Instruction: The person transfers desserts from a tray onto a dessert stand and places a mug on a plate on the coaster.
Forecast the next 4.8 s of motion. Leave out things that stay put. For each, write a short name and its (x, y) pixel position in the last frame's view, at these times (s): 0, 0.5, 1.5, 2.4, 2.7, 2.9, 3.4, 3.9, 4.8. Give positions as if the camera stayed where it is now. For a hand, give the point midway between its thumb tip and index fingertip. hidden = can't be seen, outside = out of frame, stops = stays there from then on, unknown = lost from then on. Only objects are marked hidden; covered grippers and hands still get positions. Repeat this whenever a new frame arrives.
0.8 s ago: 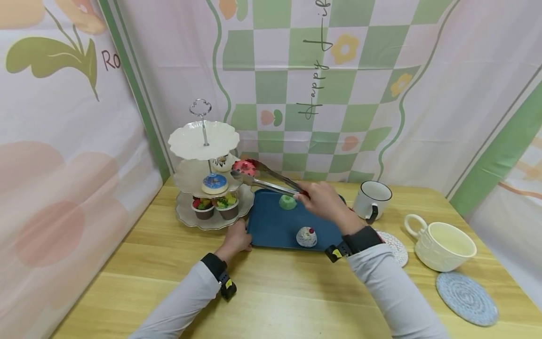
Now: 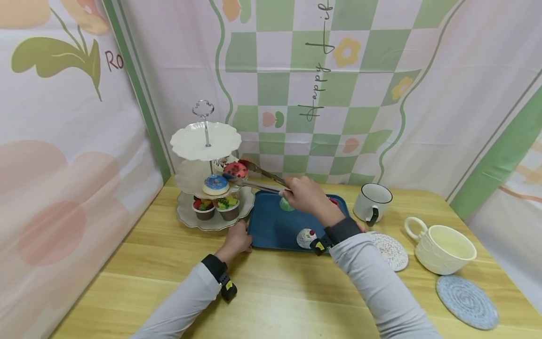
metal tongs with red handle: (268, 182) (271, 182) (278, 181) (313, 203) (318, 208) (323, 214) (322, 216) (322, 217) (318, 200)
small green ring cake: (286, 204) (286, 204) (286, 204) (286, 204) (286, 204) (286, 204) (286, 204) (287, 202) (281, 182)
right hand: (293, 195) (294, 193) (302, 191) (336, 212) (341, 222) (345, 227) (345, 228) (345, 228) (344, 211)

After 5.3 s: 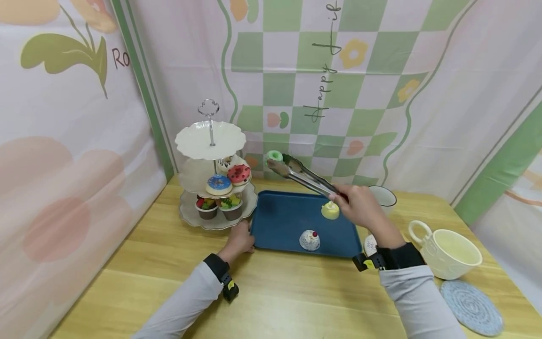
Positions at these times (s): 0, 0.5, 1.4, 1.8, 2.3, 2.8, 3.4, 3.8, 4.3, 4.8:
metal tongs with red handle: (312, 181) (300, 163) (276, 146) (265, 142) (264, 144) (265, 144) (278, 150) (292, 163) (307, 190) (324, 211)
small green ring cake: (274, 158) (260, 137) (234, 125) (225, 124) (224, 130) stops
right hand: (344, 200) (326, 174) (302, 161) (290, 156) (287, 155) (288, 158) (304, 161) (320, 175) (334, 201) (354, 227)

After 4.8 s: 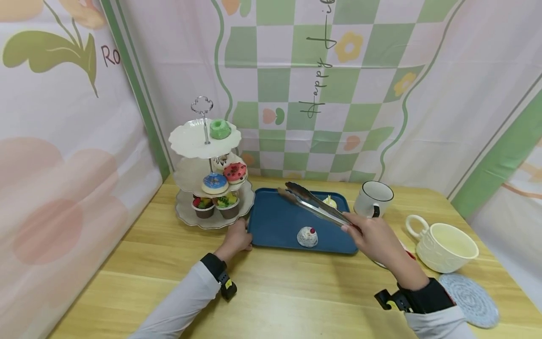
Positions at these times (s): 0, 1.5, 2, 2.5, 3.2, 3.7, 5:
metal tongs with red handle: (322, 208) (346, 252) (346, 253) (346, 253) (346, 233) (328, 212) (294, 172)
white cake with cherry: (307, 236) (307, 236) (308, 235) (308, 234) (307, 212) (289, 193) (254, 152)
right hand: (351, 223) (373, 267) (374, 269) (374, 267) (377, 248) (359, 227) (325, 185)

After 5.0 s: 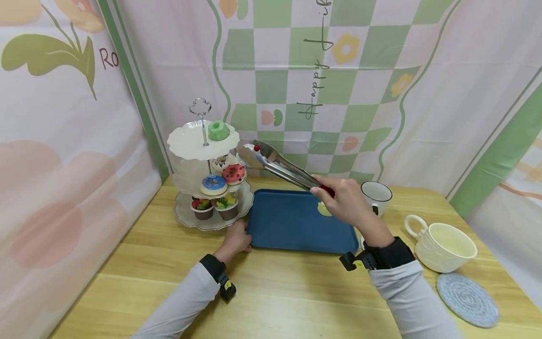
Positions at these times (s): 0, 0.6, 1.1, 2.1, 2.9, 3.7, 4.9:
metal tongs with red handle: (292, 172) (269, 162) (252, 157) (246, 157) (268, 166) (301, 195) (340, 216)
white cake with cherry: (252, 153) (228, 144) (211, 142) (204, 146) stops
right hand: (322, 185) (298, 174) (278, 165) (273, 166) (298, 180) (329, 211) (369, 232)

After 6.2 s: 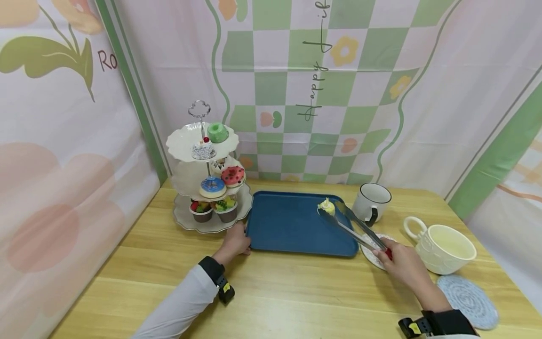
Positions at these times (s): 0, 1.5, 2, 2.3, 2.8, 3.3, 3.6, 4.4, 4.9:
metal tongs with red handle: (358, 230) (356, 227) (347, 218) (338, 213) (322, 205) (304, 187) (295, 177) (273, 160) (265, 157)
yellow cream cake: (326, 207) (324, 202) (311, 193) (301, 187) (281, 178) (260, 159) (249, 148) (230, 135) (224, 135)
right hand: (388, 247) (385, 244) (376, 236) (369, 231) (354, 223) (338, 207) (329, 195) (305, 173) (295, 168)

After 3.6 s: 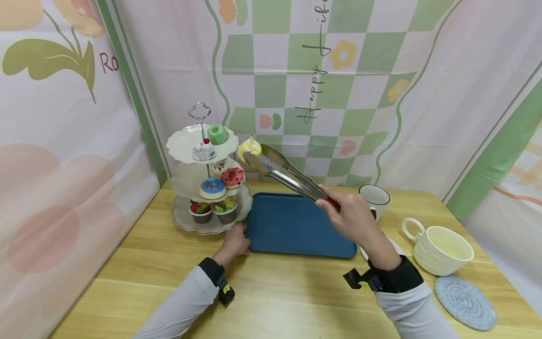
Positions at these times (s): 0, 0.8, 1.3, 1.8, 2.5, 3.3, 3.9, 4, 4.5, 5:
metal tongs with red handle: (294, 178) (272, 161) (265, 159) (265, 159) (263, 161) (275, 164) (295, 178) (298, 182) (312, 197) (319, 210)
yellow cream cake: (249, 150) (230, 136) (224, 137) (225, 140) stops
right hand: (328, 196) (304, 174) (294, 169) (294, 170) (293, 172) (303, 176) (326, 192) (328, 195) (340, 211) (345, 223)

